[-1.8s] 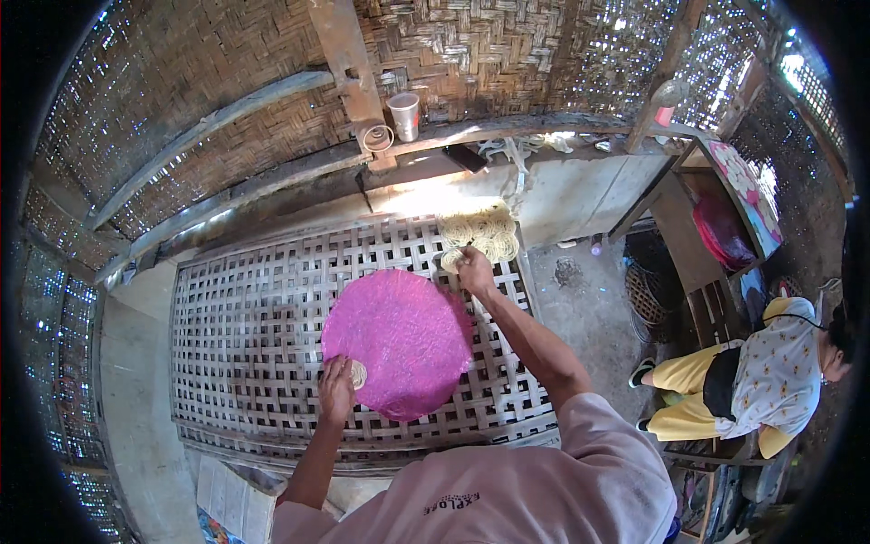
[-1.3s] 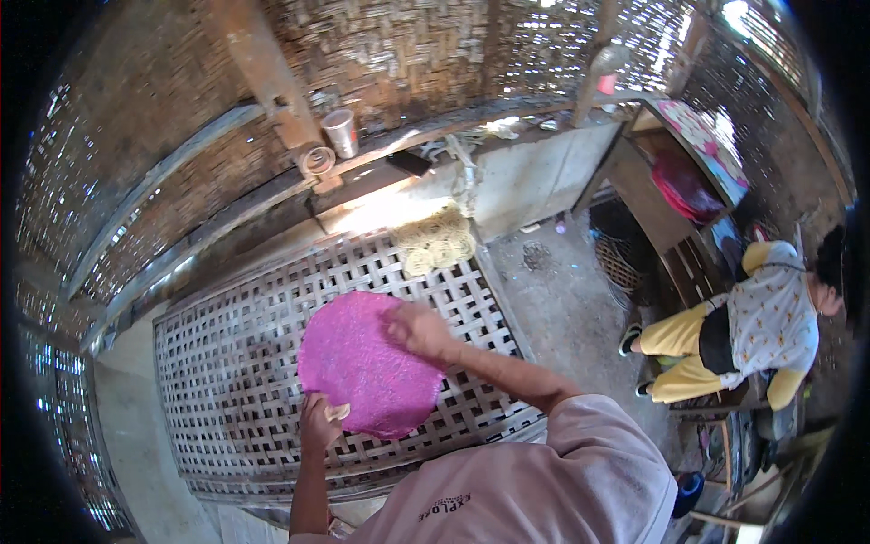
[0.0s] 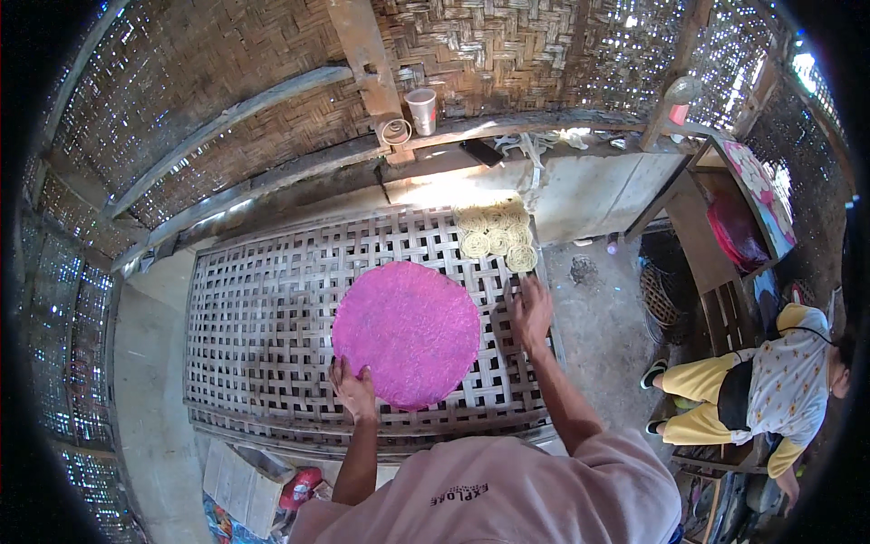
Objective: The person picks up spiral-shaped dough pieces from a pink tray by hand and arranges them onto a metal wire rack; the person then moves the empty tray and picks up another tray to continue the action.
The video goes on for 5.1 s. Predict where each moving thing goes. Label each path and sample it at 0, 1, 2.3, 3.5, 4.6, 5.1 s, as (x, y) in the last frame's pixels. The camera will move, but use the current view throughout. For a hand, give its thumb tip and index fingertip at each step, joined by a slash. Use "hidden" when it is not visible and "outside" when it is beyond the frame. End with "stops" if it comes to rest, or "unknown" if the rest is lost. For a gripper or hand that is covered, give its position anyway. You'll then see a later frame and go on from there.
left hand: (364, 372)/(342, 359) (267, 409)/(251, 404) (262, 415)/(246, 406) (258, 387)/(244, 379) (261, 411)/(241, 396) (262, 420)/(243, 406)
right hand: (518, 300)/(526, 279) (459, 401)/(466, 384) (458, 395)/(488, 383) (459, 366)/(486, 354) (461, 384)/(489, 372) (451, 397)/(483, 383)

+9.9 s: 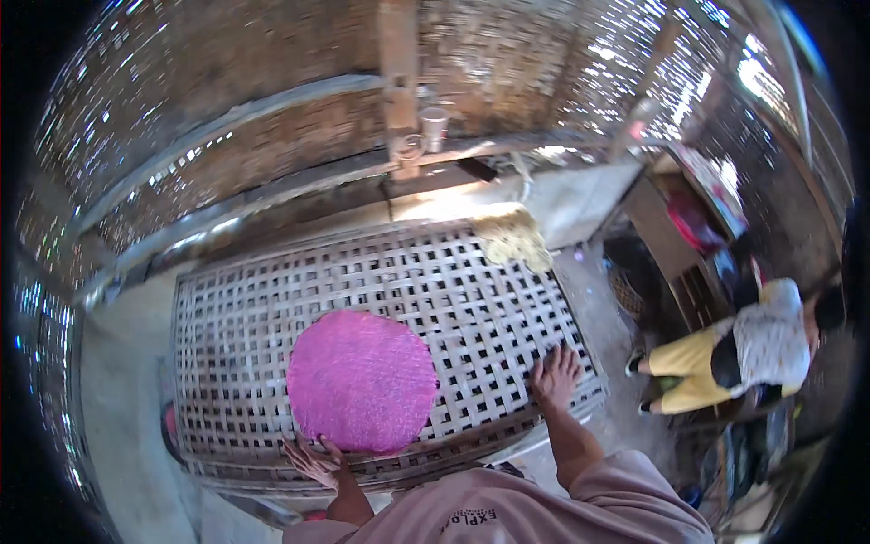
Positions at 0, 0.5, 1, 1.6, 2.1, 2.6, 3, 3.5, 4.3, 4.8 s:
round pink mesh tray: (362, 382) (362, 382) (369, 377) (583, 465) outside outside hidden hidden hidden hidden
left hand: (316, 440)/(294, 436) (331, 437)/(305, 436) (343, 436)/(329, 431) (620, 513)/(620, 503) unknown
right hand: (538, 364)/(559, 348) (554, 367)/(573, 353) (570, 379)/(581, 366) (639, 508)/(610, 502) outside unknown

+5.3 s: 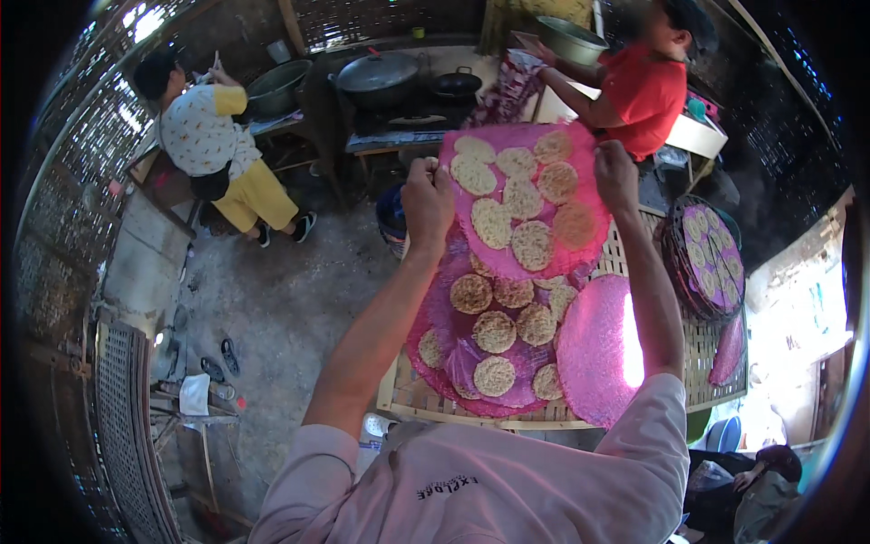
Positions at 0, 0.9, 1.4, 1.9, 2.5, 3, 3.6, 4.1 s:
second round pink mesh tray: (523, 199) (244, 384) (176, 392) (131, 405) stops
spiral dough piece: (474, 150) (211, 385) (161, 408) (120, 408) stops
spiral dough piece: (473, 174) (224, 408) (169, 421) (125, 423) stops
spiral dough piece: (517, 163) (225, 372) (162, 386) (123, 399) (123, 399) (123, 399) (123, 399) (116, 394)
spiral dough piece: (552, 147) (227, 332) (153, 356) (125, 381) (125, 381) (120, 383) (116, 364) (101, 339)
spiral dough piece: (557, 182) (239, 366) (161, 368) (125, 397) stops
spiral dough piece: (523, 197) (244, 396) (175, 395) (130, 412) stops
spiral dough piece: (492, 223) (251, 433) (188, 426) (131, 429) stops
spiral dough piece: (533, 245) (262, 429) (189, 406) (132, 423) stops
spiral dough piece: (574, 226) (253, 400) (172, 376) (128, 406) stops
left hand: (440, 171)/(436, 172) (155, 469)/(157, 468) (110, 452)/(112, 452) (90, 448)/(87, 448) (104, 398)/(104, 402) (103, 388)/(103, 392) (95, 367)/(93, 368) (100, 383)/(99, 389)
right hand: (597, 151)/(600, 149) (165, 384)/(169, 380) (99, 374)/(101, 373) (108, 378)/(105, 370) (101, 389)/(102, 385) (100, 379)/(102, 376) (99, 361)/(103, 360) (92, 332)/(92, 332)

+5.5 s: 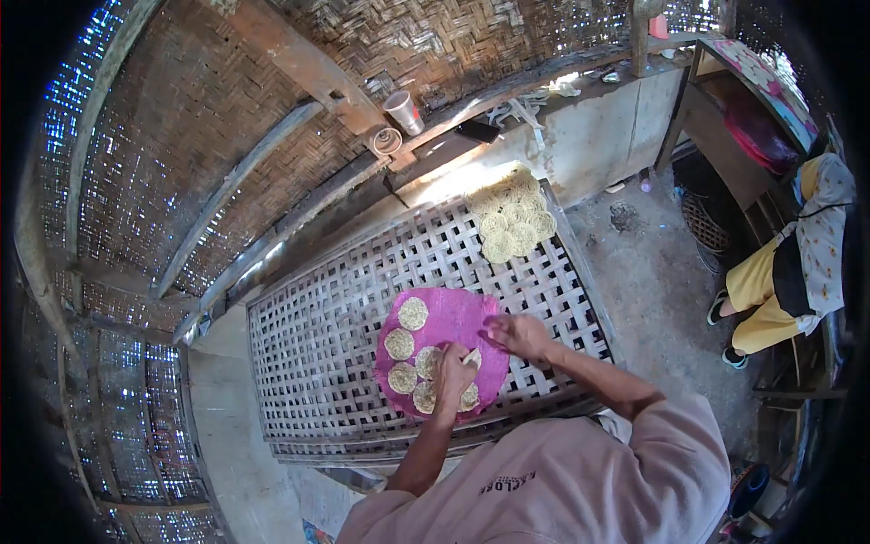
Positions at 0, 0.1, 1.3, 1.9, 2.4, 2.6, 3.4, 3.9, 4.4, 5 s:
spiral dough piece: (412, 313) (412, 313) (420, 308) (494, 310) (521, 267) (529, 266) stops
spiral dough piece: (400, 344) (400, 344) (400, 344) (400, 344) (400, 344) (441, 319) (437, 285) (521, 288) (517, 284) (500, 280)
spiral dough piece: (470, 359) (474, 356) (552, 251) stops
left hand: (468, 363)/(463, 355) (476, 359)/(470, 351) (410, 314)/(394, 303) (484, 338)/(476, 324) (443, 330)/(416, 324) (442, 324)/(419, 322) (418, 280)/(416, 281) (488, 348)/(472, 324) (441, 375)/(417, 365) (417, 388)/(415, 376)
right hand: (494, 323)/(496, 318) (496, 337)/(496, 336) (548, 275)/(550, 263) (495, 310)/(495, 307) (522, 265)/(527, 257) (482, 326)/(483, 311) (484, 342)/(479, 323) (522, 289)/(514, 287) (518, 292)/(521, 278) (445, 373)/(448, 358)

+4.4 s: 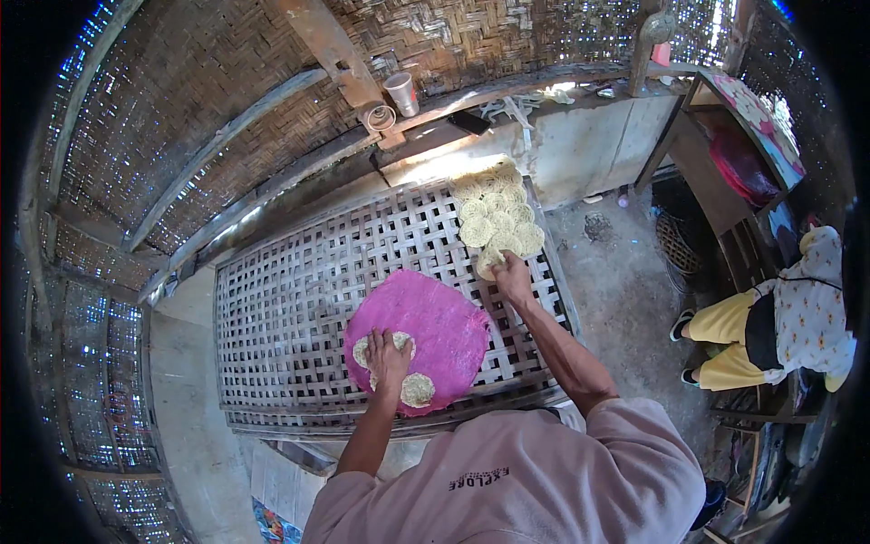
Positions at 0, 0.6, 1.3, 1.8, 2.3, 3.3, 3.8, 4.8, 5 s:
spiral dough piece: (402, 345) (392, 351) (387, 378) (452, 341) (526, 274) (533, 270) stops
spiral dough piece: (416, 390) (416, 390) (416, 390) (416, 390) (421, 392) (410, 422) (482, 343) (510, 281) (510, 281)
left hand: (408, 343)/(385, 331) (383, 355)/(381, 343) (381, 376)/(384, 371) (453, 377)/(456, 360) (413, 404)/(411, 384) (398, 425)/(398, 417) (419, 383)/(413, 363) (380, 373)/(368, 362) (384, 371)/(373, 360)
right hand: (493, 267)/(497, 255) (415, 339)/(419, 324) (421, 355)/(421, 343) (460, 324)/(448, 333) (530, 277)/(532, 260) (451, 391)/(444, 374) (487, 334)/(481, 331) (438, 374)/(434, 358) (449, 378)/(443, 361)

